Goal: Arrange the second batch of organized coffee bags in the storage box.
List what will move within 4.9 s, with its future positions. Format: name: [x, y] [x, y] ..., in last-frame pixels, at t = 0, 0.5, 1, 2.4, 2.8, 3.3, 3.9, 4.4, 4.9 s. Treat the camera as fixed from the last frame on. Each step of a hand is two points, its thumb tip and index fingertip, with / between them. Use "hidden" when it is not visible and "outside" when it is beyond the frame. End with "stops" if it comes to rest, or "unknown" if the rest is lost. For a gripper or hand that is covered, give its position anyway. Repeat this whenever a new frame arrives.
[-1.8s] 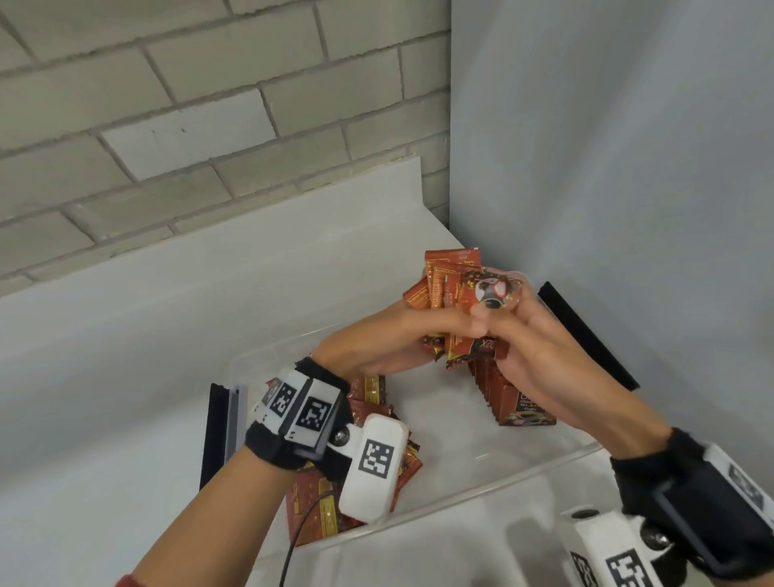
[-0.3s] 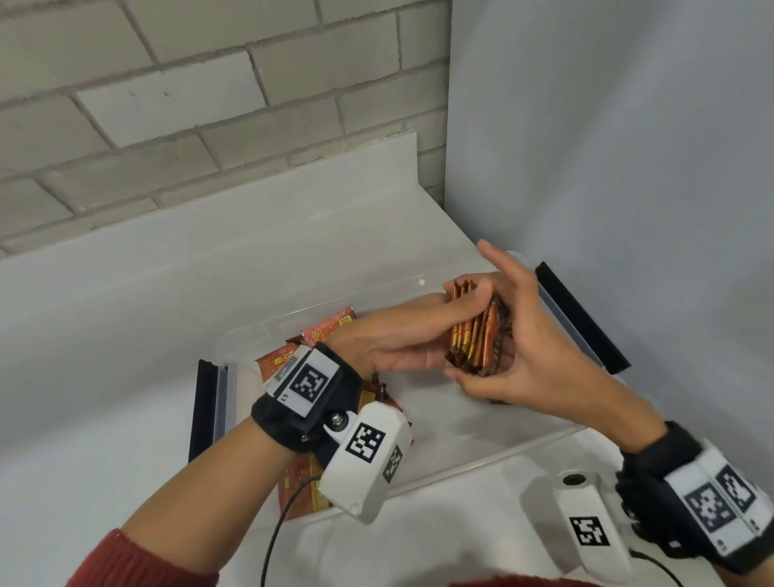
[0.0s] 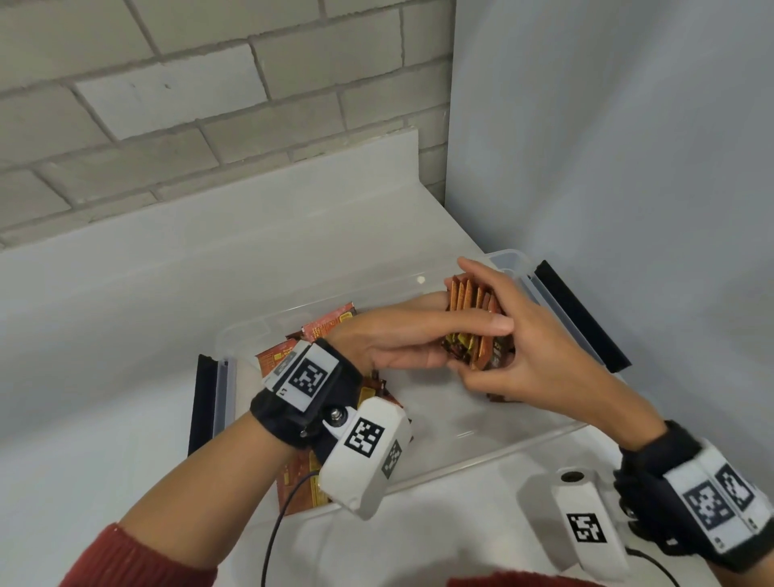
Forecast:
stack of red coffee sachets: [475, 322] [452, 284] [445, 284] [429, 264] [437, 268] [430, 275] [436, 277] [423, 269] [439, 285]
red coffee sachet: hidden [488, 274] [502, 287] [522, 385] stops
red coffee sachet: hidden hidden hidden [449, 264] [461, 271] [475, 285] [503, 256] [479, 287] [494, 282]
left hand: [507, 322]/[514, 321] [474, 259]/[498, 260] [478, 279]/[495, 247] [453, 269]/[468, 227] [460, 277]/[473, 234] [471, 293]/[486, 243] [447, 234]/[479, 252] [459, 281]/[474, 234] [486, 319]/[501, 259]
right hand: [449, 373]/[456, 261] [498, 282]/[509, 263] [522, 274]/[507, 242] [539, 394]/[538, 378] [543, 395]/[537, 377] [520, 322]/[518, 302] [546, 272]/[546, 261] [517, 312]/[509, 293] [527, 255]/[519, 252]

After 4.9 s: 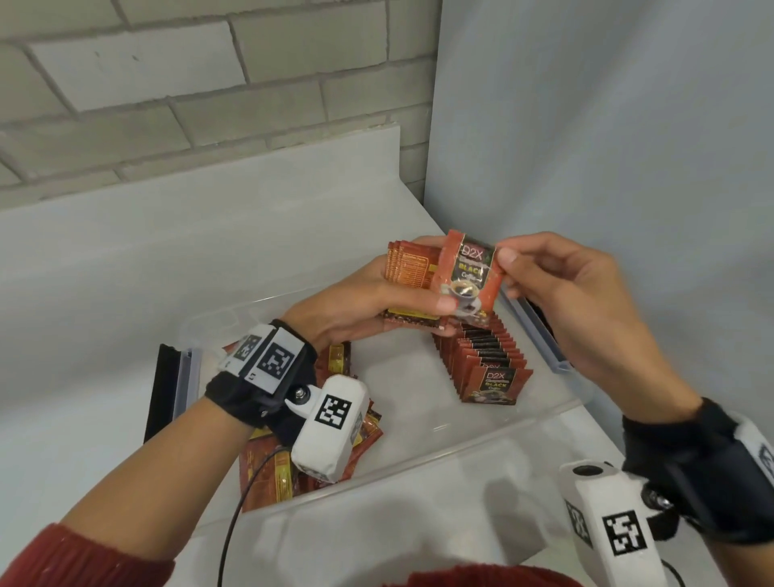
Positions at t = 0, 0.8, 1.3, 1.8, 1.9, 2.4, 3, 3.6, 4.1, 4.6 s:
stack of red coffee sachets: [414, 281] [406, 261] [406, 265] [405, 264] [405, 265] [406, 268] [404, 272] [390, 249] [395, 249] [397, 249]
red coffee sachet: [468, 278] [496, 377] [492, 387] [494, 390] [495, 390] [498, 391] [498, 391] [498, 391] [498, 391] hidden
red coffee sachet: hidden [409, 263] [409, 268] [422, 273] [425, 275] [438, 289] [447, 305] [452, 269] [479, 340] [497, 396]
left hand: [458, 316]/[475, 257] [430, 254]/[448, 221] [429, 264]/[450, 226] [440, 272]/[454, 225] [440, 276]/[454, 226] [452, 279]/[464, 235] [446, 275]/[471, 252] [431, 248]/[445, 207] [423, 227]/[438, 206] [423, 225]/[439, 210]
right hand: [501, 254]/[493, 251] [519, 370]/[519, 368] [514, 388]/[515, 381] [515, 381]/[507, 369] [508, 373]/[510, 361] [460, 303]/[460, 287] [474, 293]/[462, 279] [456, 300]/[466, 303] [512, 345]/[506, 330] [516, 406]/[524, 393]

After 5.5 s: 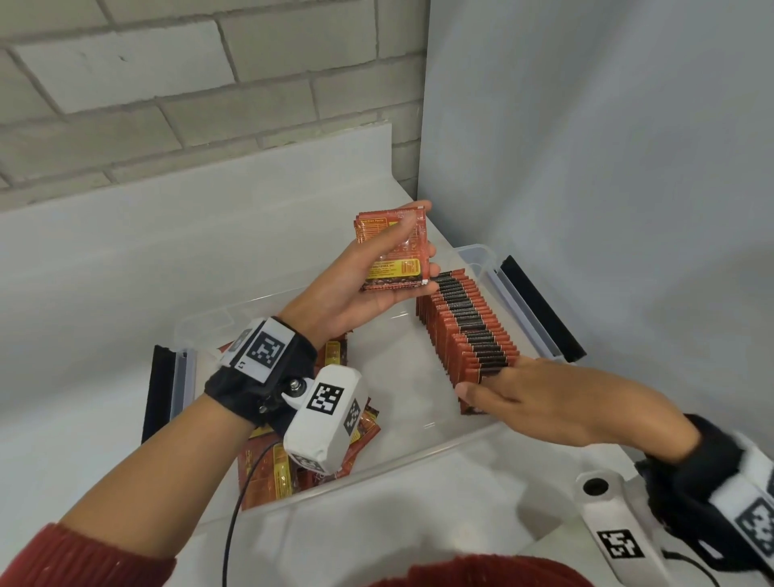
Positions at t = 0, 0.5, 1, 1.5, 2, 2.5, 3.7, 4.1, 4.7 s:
stack of red coffee sachets: [392, 248] [392, 250] [392, 250] [401, 261] [400, 273] [406, 273] [399, 259] [405, 263] [410, 267]
red coffee sachet: [474, 395] [480, 391] [488, 387] [496, 382] [496, 382] [496, 382] hidden hidden hidden
red coffee sachet: [394, 251] [395, 252] [394, 252] [408, 263] [446, 264] [454, 302] [494, 368] [498, 386] [494, 395]
left hand: [415, 223]/[434, 208] [415, 226]/[435, 213] [412, 227]/[435, 213] [431, 258]/[450, 219] [428, 229]/[467, 244] [445, 272]/[464, 239] [430, 245]/[444, 209] [431, 257]/[447, 216] [444, 264]/[452, 216]
right hand: [455, 388]/[491, 421] [450, 392]/[479, 426] [445, 399]/[435, 399] [469, 343]/[468, 356] [465, 288]/[466, 274] [477, 289]/[462, 273] [517, 366]/[514, 362] [504, 381]/[511, 384] [503, 391]/[521, 385]

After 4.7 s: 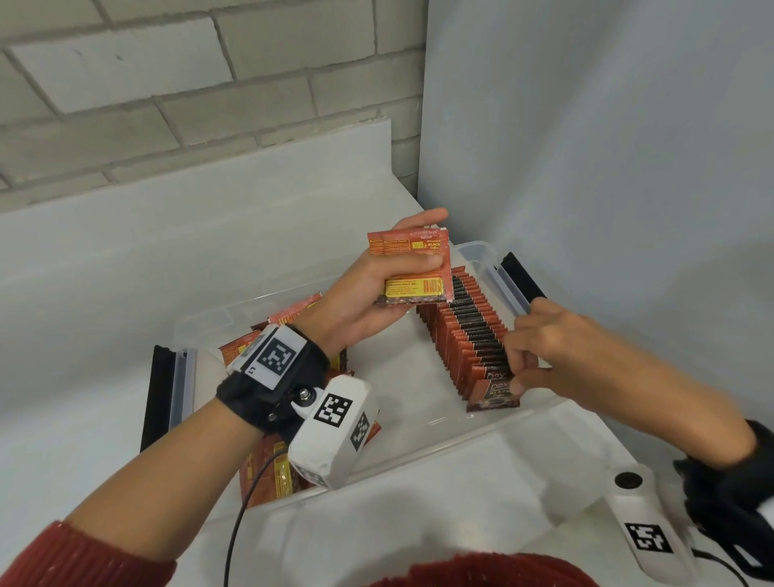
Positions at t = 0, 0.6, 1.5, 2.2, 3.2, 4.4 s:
red coffee sachet: [416, 266] [434, 272] [451, 293] [469, 267] [499, 392] [499, 392]
red coffee sachet: hidden hidden hidden hidden [416, 269] [461, 296]
left hand: [443, 262]/[452, 213] [426, 226]/[464, 227] [447, 266]/[464, 232] [448, 278]/[459, 225] [442, 262]/[447, 257] [443, 228]/[473, 262]
right hand: [504, 389]/[522, 382] [459, 298]/[459, 287] [480, 264]/[485, 259] [497, 275]/[497, 265] [503, 380]/[518, 374] [485, 285]/[475, 268]

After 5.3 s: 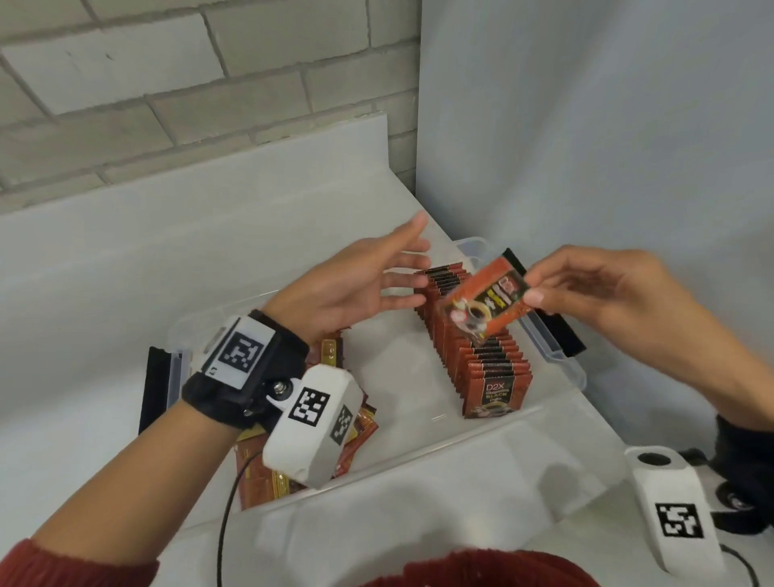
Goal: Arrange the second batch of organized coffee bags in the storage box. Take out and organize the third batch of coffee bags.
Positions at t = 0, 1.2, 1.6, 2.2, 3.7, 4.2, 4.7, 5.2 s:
red coffee sachet: [489, 300] [478, 384] stops
stack of red coffee sachets: hidden [308, 387] [303, 378] [300, 388] [410, 247] [403, 241] [400, 262] [395, 280]
left hand: [430, 217]/[434, 250] [351, 313]/[364, 310] [252, 385]/[263, 337] [257, 412]/[267, 389] [392, 211]/[436, 226] [407, 236]/[437, 227] [412, 241]/[447, 257] [421, 282]/[438, 290]
right hand: [526, 299]/[523, 292] [440, 376]/[444, 342] [309, 398]/[306, 311] [314, 401]/[317, 385] [412, 255]/[402, 233] [435, 233]/[422, 225] [421, 245]/[404, 219] [361, 345]/[356, 242]

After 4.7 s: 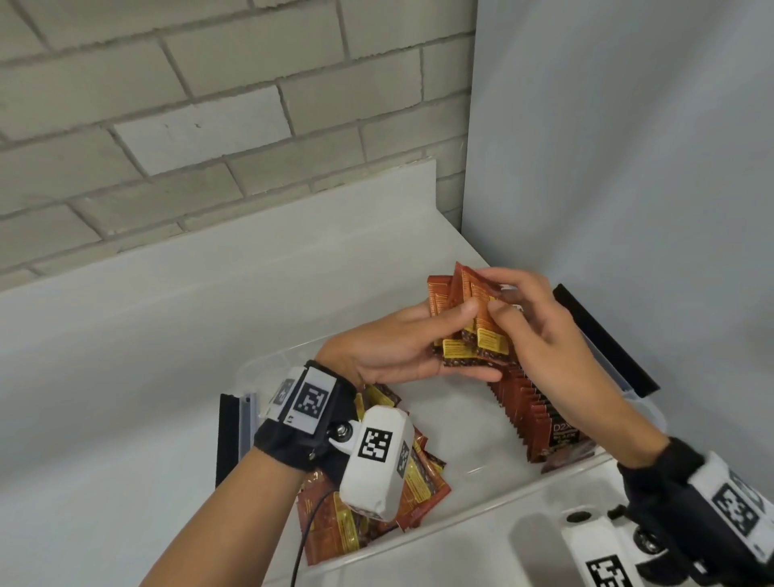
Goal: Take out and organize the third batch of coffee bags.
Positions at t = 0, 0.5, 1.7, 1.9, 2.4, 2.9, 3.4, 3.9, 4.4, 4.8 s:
stack of red coffee sachets: [469, 317] [464, 334] [470, 318] [461, 315] [442, 308] [409, 268] [410, 267] [417, 273] [421, 277] [430, 282]
red coffee sachet: hidden hidden [474, 322] [473, 321] [494, 289] [460, 282] [477, 275] [585, 426] [579, 444] [578, 448]
left hand: [484, 298]/[515, 310] [486, 334]/[505, 343] [481, 334]/[496, 325] [475, 325]/[492, 307] [455, 264]/[480, 299] [440, 269]/[448, 256] [447, 273]/[452, 251] [426, 255]/[450, 251] [433, 259]/[447, 250] [443, 269]/[451, 263]
right hand: [487, 298]/[471, 273] [429, 399]/[426, 298] [444, 356]/[482, 253] [504, 289]/[493, 261] [531, 279]/[520, 265] [497, 301]/[481, 277] [503, 299]/[496, 291] [588, 406]/[591, 407] [589, 434]/[601, 447] [582, 434]/[601, 450]

